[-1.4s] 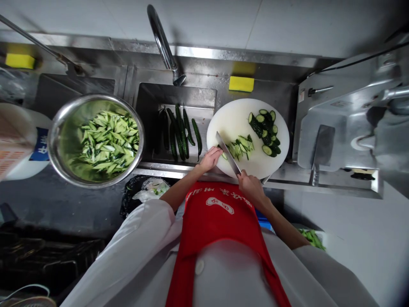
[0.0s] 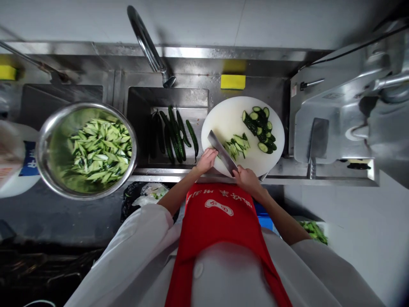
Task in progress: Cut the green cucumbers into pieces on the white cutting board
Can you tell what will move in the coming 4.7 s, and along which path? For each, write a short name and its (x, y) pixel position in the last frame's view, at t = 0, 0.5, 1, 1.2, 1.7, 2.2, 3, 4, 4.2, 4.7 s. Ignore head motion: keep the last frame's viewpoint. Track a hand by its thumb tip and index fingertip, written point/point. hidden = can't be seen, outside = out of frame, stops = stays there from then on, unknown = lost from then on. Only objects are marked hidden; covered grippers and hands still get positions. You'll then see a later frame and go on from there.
steel cleaver: (222, 152) (211, 156) (236, 166) (231, 157) (230, 157) (228, 157) stops
short cucumber chunk: (265, 148) (270, 148) (232, 149) (225, 156) (224, 159) stops
left hand: (215, 156)/(219, 155) (267, 151)/(273, 152) (245, 152)/(241, 145) (225, 154)/(218, 148) (225, 160)/(225, 160) (224, 159)/(226, 160) (222, 160)/(225, 159) (218, 161)/(223, 161) stops
right hand: (234, 172)/(237, 173) (235, 183)/(236, 182) (243, 178)/(244, 179) (243, 178)/(244, 178) (242, 181)/(243, 180) (237, 179)/(238, 180) (235, 180)/(237, 181) stops

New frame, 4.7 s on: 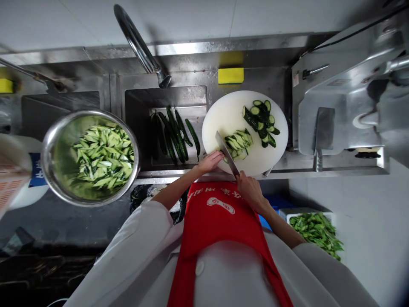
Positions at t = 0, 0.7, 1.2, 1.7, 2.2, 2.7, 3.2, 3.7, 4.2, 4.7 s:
steel cleaver: (227, 153) (226, 154) (230, 152) (227, 160) (238, 156) (233, 159) (232, 160) (225, 151) stops
short cucumber chunk: (247, 114) (247, 114) (247, 114) (245, 114) (215, 128) (223, 156) stops
short cucumber chunk: hidden hidden hidden (249, 121) (235, 111) stops
left hand: (221, 160)/(225, 159) (219, 160)/(223, 159) (217, 142)/(219, 140) (243, 123)/(254, 111) (220, 123)/(219, 120) (224, 155)/(220, 150) (225, 158)/(227, 156) stops
right hand: (237, 177)/(238, 178) (237, 178)/(239, 179) (241, 176)/(244, 177) (243, 180)/(244, 180) (248, 178)/(249, 179) (246, 180)/(246, 181) (249, 184)/(246, 181) (241, 177)/(241, 174) (238, 175)/(240, 175) (237, 175)/(239, 174)

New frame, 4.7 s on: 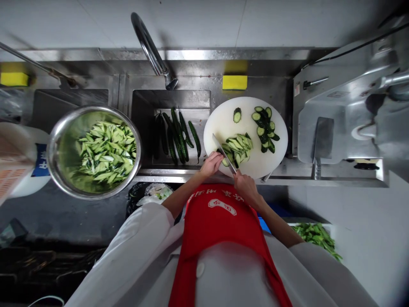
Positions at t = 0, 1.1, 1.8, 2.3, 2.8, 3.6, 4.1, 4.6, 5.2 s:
steel cleaver: (224, 153) (225, 153) (221, 153) (222, 151) (223, 155) (222, 150) (221, 160) (235, 157) (233, 151)
short cucumber chunk: (237, 115) (237, 115) (237, 115) (237, 115) (237, 115) (237, 115) (237, 115) (227, 116) (224, 151)
left hand: (223, 161)/(226, 159) (222, 162)/(225, 160) (221, 162)/(224, 160) (220, 163)/(223, 162) (221, 163)/(224, 161) (221, 164)/(223, 162) (220, 110)/(222, 108) (228, 120)/(228, 115) (222, 152)/(217, 154)
right hand: (237, 177)/(238, 177) (236, 178)/(239, 179) (233, 176)/(236, 176) (233, 174)/(236, 175) (236, 179)/(238, 180) (233, 171)/(236, 172) (240, 179)/(241, 179) (247, 178)/(248, 180) (242, 174)/(243, 174)

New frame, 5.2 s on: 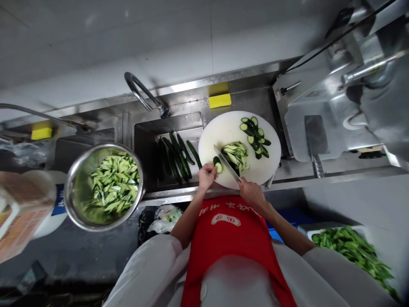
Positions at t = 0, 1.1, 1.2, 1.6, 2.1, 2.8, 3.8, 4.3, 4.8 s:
steel cleaver: (227, 163) (220, 163) (222, 165) (221, 164) (221, 167) (222, 167) (220, 166) stops
left hand: (216, 165)/(212, 168) (217, 166)/(220, 166) stops

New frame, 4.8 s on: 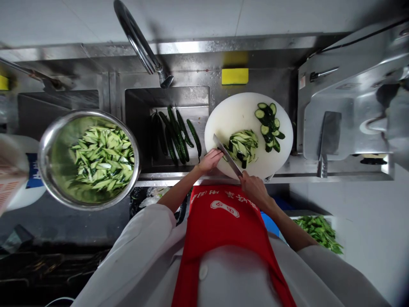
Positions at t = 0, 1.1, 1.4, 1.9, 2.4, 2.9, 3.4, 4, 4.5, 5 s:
steel cleaver: (227, 154) (223, 148) (210, 128) (217, 137) (215, 140) (221, 121) (223, 164) (230, 156) (235, 152) (233, 152)
short cucumber chunk: hidden hidden hidden hidden hidden hidden (264, 113) (209, 127) (231, 158) (232, 158)
left hand: (220, 159)/(225, 156) (221, 162)/(223, 159) (220, 162)/(224, 159) (221, 162)/(225, 159) (221, 162)/(225, 160) (221, 149)/(224, 148) (258, 123)/(270, 118) (212, 131)/(215, 123) (231, 159)/(233, 157) (231, 159)/(234, 157)
right hand: (240, 179)/(243, 179) (235, 170)/(238, 170) (225, 151)/(228, 153) (231, 160)/(234, 161) (230, 161)/(233, 162) (234, 148)/(237, 150) (239, 176)/(239, 175) (245, 177)/(244, 176) (249, 178)/(250, 176) (247, 176)/(247, 172)

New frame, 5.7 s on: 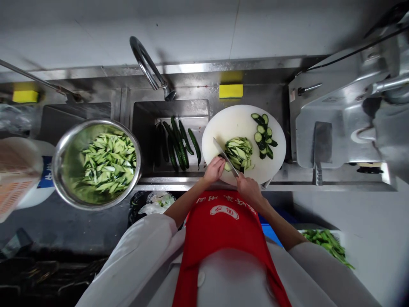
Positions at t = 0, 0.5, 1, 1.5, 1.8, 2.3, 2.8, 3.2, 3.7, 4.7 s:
steel cleaver: (226, 157) (227, 158) (224, 154) (223, 155) (223, 155) (221, 155) (221, 155) (221, 155) (219, 151) (221, 151)
right hand: (239, 180)/(241, 179) (238, 180)/(240, 179) (235, 177)/(238, 176) (235, 178)/(237, 177) (235, 178)/(237, 177) (233, 177)/(235, 176) (234, 177)/(237, 177) (233, 176)/(237, 176) (230, 172)/(233, 173) (234, 173)/(237, 172)

